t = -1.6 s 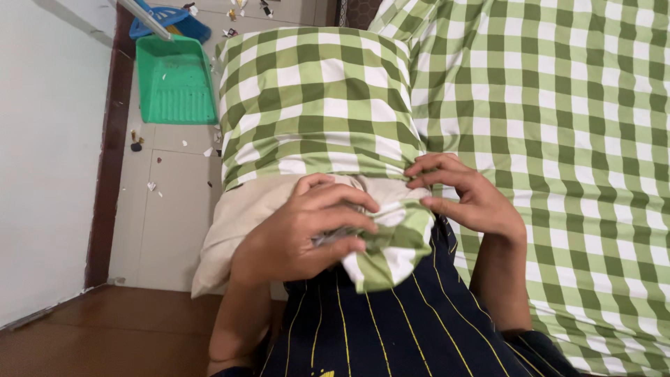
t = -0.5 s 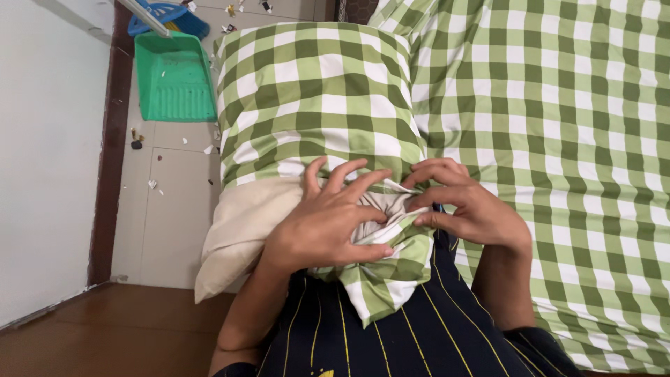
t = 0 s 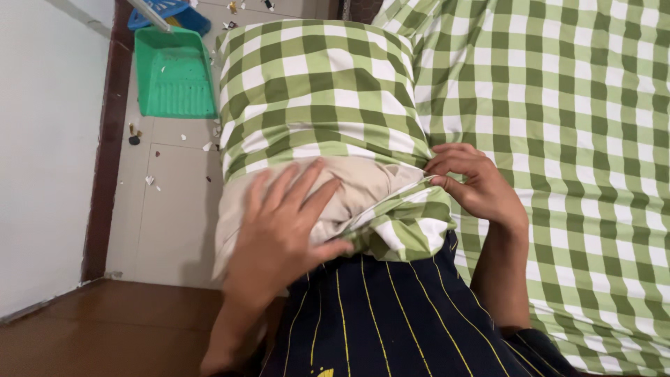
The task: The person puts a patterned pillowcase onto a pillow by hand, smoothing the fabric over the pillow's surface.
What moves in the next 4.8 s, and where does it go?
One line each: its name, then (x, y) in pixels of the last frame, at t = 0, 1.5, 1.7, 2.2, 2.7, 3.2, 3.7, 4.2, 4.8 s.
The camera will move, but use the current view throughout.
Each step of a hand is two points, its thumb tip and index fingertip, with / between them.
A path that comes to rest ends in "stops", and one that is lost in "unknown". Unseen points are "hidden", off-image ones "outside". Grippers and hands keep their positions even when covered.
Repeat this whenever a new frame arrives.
green and white checkered pillowcase: (322, 115) (280, 71) (281, 90) (285, 89) (287, 72) (283, 79) (267, 93) (274, 102) (278, 107)
beige pillow: (351, 183) (245, 156) (251, 167) (261, 152) (253, 137) (258, 161) (237, 165) (243, 168) (256, 164)
left hand: (352, 247)/(333, 181) (268, 190)/(259, 190) (282, 205)/(268, 198) (302, 208)/(291, 184) (308, 177)/(313, 166) (290, 209)/(284, 206) (274, 210)/(253, 202) (258, 206)/(244, 191) (266, 209)/(260, 204)
right hand: (431, 182)/(430, 177) (309, 171)/(311, 165) (314, 174)/(313, 163) (317, 207)/(317, 197) (260, 155)/(243, 111) (285, 150)/(274, 131) (295, 162)/(267, 146) (299, 212)/(289, 199) (308, 221)/(294, 201)

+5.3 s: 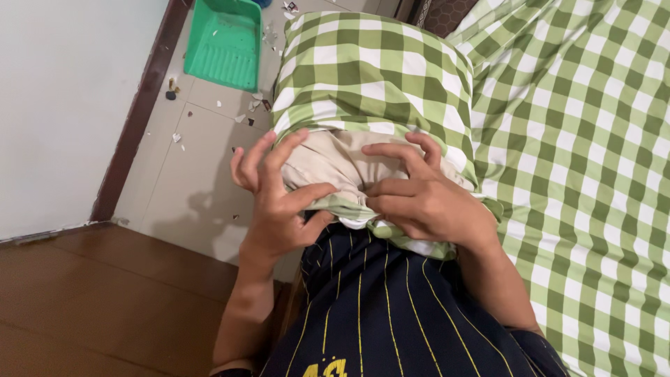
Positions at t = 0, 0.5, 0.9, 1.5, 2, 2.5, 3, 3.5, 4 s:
green and white checkered pillowcase: (374, 107) (375, 109) (377, 113) (372, 113) (376, 117) (376, 127) (380, 137) (382, 140) (374, 137)
beige pillow: (340, 159) (348, 160) (353, 164) (355, 166) (355, 162) (373, 163) (370, 175) (370, 175) hidden
left hand: (340, 209)/(333, 192) (338, 212)/(325, 211) (320, 216)/(316, 216) (340, 229)/(333, 188) (340, 203)/(337, 193) (325, 188)/(326, 179) (340, 197)/(343, 184) (347, 203)/(342, 196) (357, 173)/(355, 157)
right hand: (377, 217)/(373, 209) (370, 220)/(363, 202) (372, 228)/(371, 203) (390, 218)/(391, 199) (397, 203)/(385, 172) (437, 187)/(427, 169) (438, 178)/(440, 171) (432, 190)/(428, 173) (367, 197)/(371, 166)

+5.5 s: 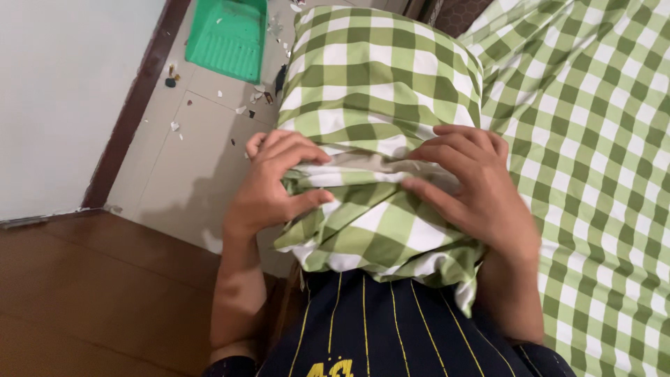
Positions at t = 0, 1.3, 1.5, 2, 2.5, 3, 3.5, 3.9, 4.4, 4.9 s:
green and white checkered pillowcase: (381, 136) (413, 123) (403, 122) (399, 139) (406, 139) (407, 138) (404, 137) (405, 136) (403, 139) (406, 143)
beige pillow: (364, 162) (439, 171) (435, 170) (427, 162) (445, 167) (439, 165) (427, 174) (428, 173) (455, 161) hidden
left hand: (333, 199)/(323, 164) (370, 179)/(360, 153) (350, 162)/(365, 148) (331, 160)/(335, 154) (372, 172)/(373, 166) (376, 179)/(375, 176) (382, 199)/(379, 180) (361, 182)/(371, 178) (367, 180)/(364, 175) (375, 141)/(367, 132)
right hand: (406, 189)/(415, 160) (525, 133)/(530, 126) (521, 140)/(527, 137) (466, 179)/(464, 162) (479, 198)/(484, 189) (479, 186)/(485, 172) (469, 217)/(475, 206) (481, 231)/(485, 210) (501, 189)/(499, 176) (493, 142)/(499, 141)

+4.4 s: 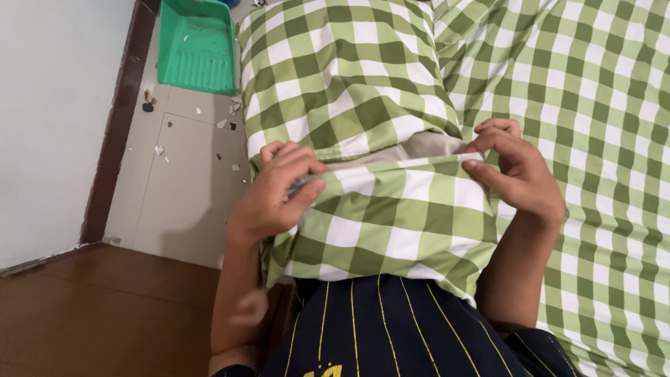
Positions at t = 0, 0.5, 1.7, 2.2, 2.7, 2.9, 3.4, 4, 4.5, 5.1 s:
green and white checkered pillowcase: (358, 136) (362, 139) (363, 138) (349, 131) (348, 134) (349, 134) (357, 133) (350, 135) (373, 145) (373, 142)
left hand: (324, 184)/(322, 179) (328, 142)/(318, 135) (263, 178)/(259, 172) (260, 152)/(259, 151) (266, 155)/(257, 137) (289, 146)/(287, 132) (322, 117)/(314, 108) (313, 145)/(311, 137) (331, 146)/(326, 141) (319, 146)/(315, 140)
right hand: (467, 170)/(464, 158) (454, 124)/(459, 122) (422, 146)/(423, 114) (319, 209)/(319, 147) (404, 143)/(403, 116) (417, 149)/(428, 128) (450, 109)/(457, 101) (436, 125)/(441, 126) (439, 151)/(445, 151) (471, 141)/(475, 143)

